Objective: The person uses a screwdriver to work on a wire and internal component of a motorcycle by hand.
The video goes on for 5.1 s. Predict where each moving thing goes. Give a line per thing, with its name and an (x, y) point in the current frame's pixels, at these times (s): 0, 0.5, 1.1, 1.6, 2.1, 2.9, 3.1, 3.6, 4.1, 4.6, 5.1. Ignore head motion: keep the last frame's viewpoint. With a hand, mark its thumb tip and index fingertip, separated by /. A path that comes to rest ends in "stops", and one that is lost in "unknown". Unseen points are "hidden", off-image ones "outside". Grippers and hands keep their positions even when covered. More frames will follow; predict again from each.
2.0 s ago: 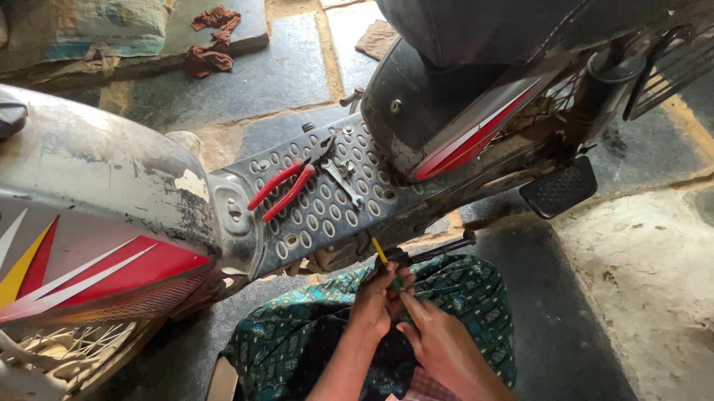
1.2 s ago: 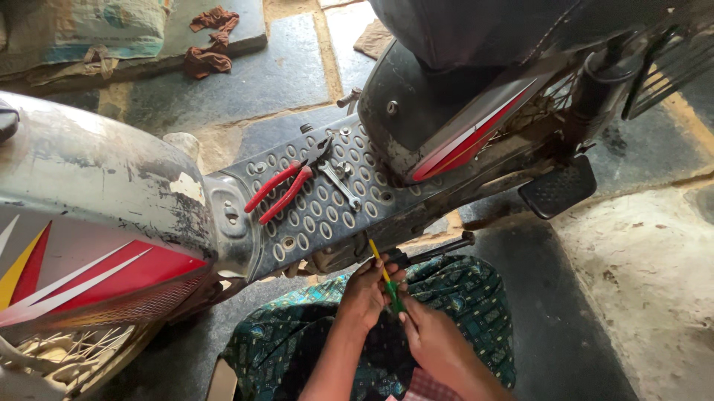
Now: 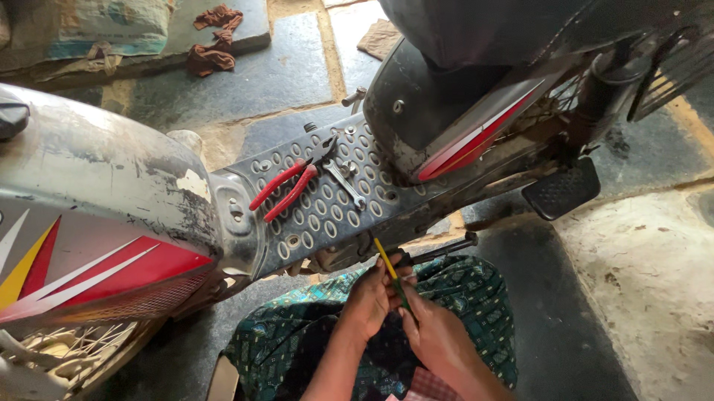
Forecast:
screwdriver with green handle and yellow shaft: (396, 282) (397, 280) (395, 282) (399, 280) (397, 284) (384, 291) (389, 290) (406, 271) (422, 247) (417, 248) (413, 236)
left hand: (380, 263)/(399, 259) (391, 263)/(397, 264) (389, 261)/(394, 265) (391, 270)/(402, 264) (391, 267)/(392, 271) (382, 273)/(386, 275) (383, 274)/(389, 275) (383, 253)/(380, 246) (411, 258)/(413, 234) (402, 246)/(410, 230) (399, 242)/(411, 220)
right hand: (403, 314)/(403, 283) (398, 314)/(405, 280) (400, 319)/(404, 293) (404, 312)/(404, 288) (402, 318)/(404, 288) (387, 337)/(390, 295) (395, 332)/(391, 300) (411, 288)/(410, 265) (431, 244)/(437, 237) (426, 250)/(438, 237) (432, 251)/(430, 237)

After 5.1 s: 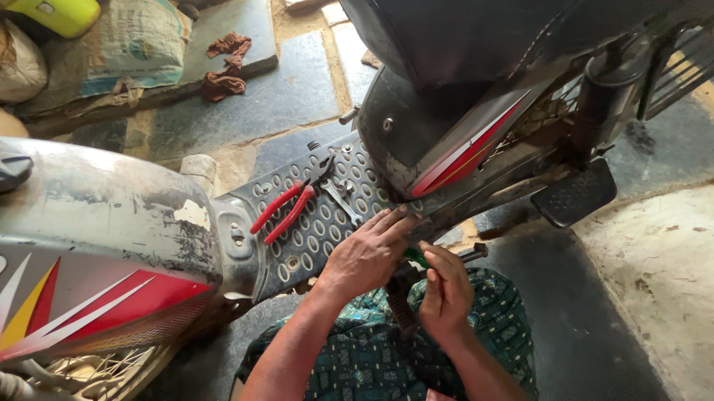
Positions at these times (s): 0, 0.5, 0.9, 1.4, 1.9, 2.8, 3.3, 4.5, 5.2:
screwdriver with green handle and yellow shaft: (412, 254) (409, 257) (417, 249) (434, 244) (428, 241) (413, 245) (412, 260) (420, 262) (422, 258)
left hand: (400, 260)/(410, 237) (407, 263)/(410, 242) (408, 263)/(409, 241) (413, 266)/(422, 238) (411, 267)/(423, 226) (403, 260)/(412, 232) (409, 269)/(416, 245) (411, 269)/(417, 246) (408, 262)/(408, 246)
right hand: (431, 269)/(428, 254) (417, 268)/(427, 254) (429, 256)/(435, 241) (467, 249)/(470, 241) (425, 246)/(437, 239) (419, 244)/(428, 238) (417, 268)/(430, 264) (431, 272)/(439, 265) (442, 279)/(447, 255)

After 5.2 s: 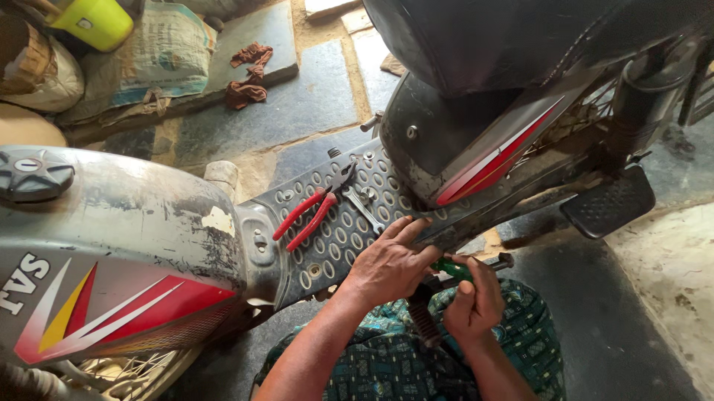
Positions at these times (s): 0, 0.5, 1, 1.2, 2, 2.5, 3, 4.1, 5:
screwdriver with green handle and yellow shaft: (445, 265) (450, 262) (447, 264) (439, 271) (444, 273) (446, 276) (440, 288) stops
left hand: (430, 268)/(431, 253) (442, 282)/(443, 250) (440, 284)/(447, 251) (430, 276)/(436, 255) (430, 270)/(436, 257) (435, 279)/(442, 256) (424, 278)/(425, 272) (424, 287)/(420, 275) (426, 281)/(419, 275)
right hand: (466, 287)/(471, 262) (470, 269)/(488, 261) (461, 261)/(474, 255) (445, 263)/(470, 283) (461, 293)/(468, 279) (464, 279)/(477, 280) (441, 282)/(454, 282) (460, 312)/(460, 293) (451, 296)/(464, 289)

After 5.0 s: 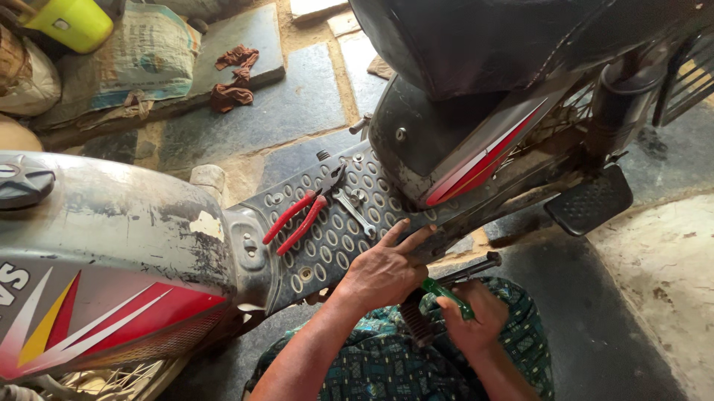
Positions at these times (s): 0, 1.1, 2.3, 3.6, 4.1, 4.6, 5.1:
screwdriver with green handle and yellow shaft: (433, 287) (427, 288) (435, 285) (447, 282) stops
left hand: (416, 283)/(410, 277) (409, 291)/(426, 270) (414, 280)/(412, 278) (432, 299)/(460, 256) (440, 292)/(438, 267) (435, 286)/(428, 271) (430, 282)/(428, 268)
right hand: (441, 297)/(453, 289) (436, 307)/(450, 295) (447, 316)/(468, 286) (459, 291)/(463, 274) (456, 288)/(466, 271) (449, 287)/(463, 275) (457, 299)/(462, 277)

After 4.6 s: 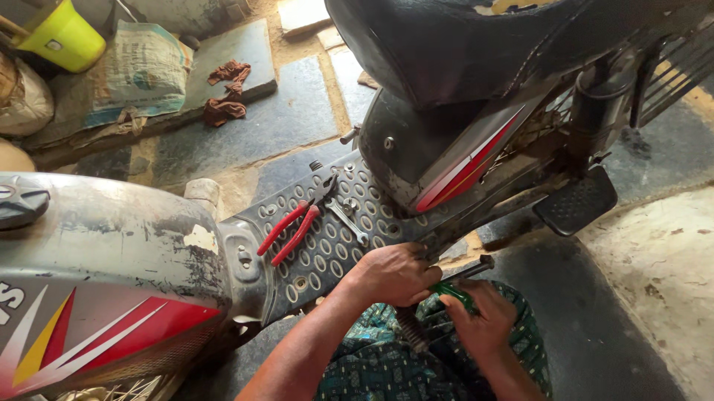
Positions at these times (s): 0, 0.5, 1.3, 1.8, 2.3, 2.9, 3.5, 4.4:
left hand: (430, 293)/(423, 278) (425, 289)/(422, 276) (431, 289)/(426, 273) (432, 297)/(418, 278) (431, 294)/(418, 279) (441, 304)/(424, 278) (439, 300)/(423, 276) (440, 294)/(424, 276)
right hand: (444, 294)/(458, 282) (452, 306)/(456, 283) (462, 291)/(467, 289) (454, 300)/(464, 309) (456, 315)/(460, 292) (459, 297)/(467, 287) (460, 295)/(471, 299) (468, 308)/(468, 284)

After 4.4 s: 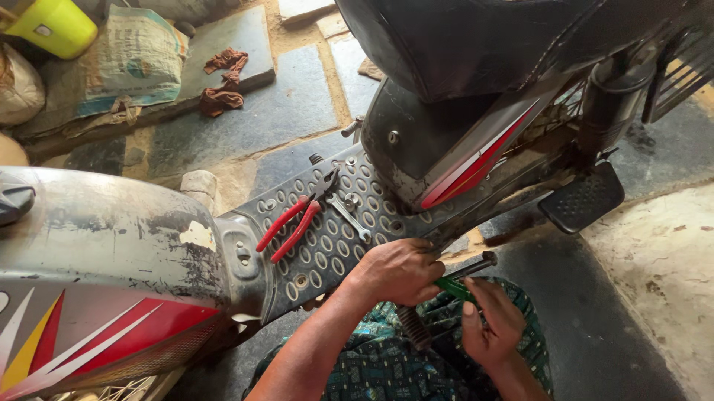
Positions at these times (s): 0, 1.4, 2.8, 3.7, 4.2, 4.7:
right hand: (471, 307)/(471, 282) (471, 283)/(483, 306) (471, 301)/(478, 288) (472, 294)/(479, 293) (470, 291)/(481, 310) (472, 297)/(475, 301)

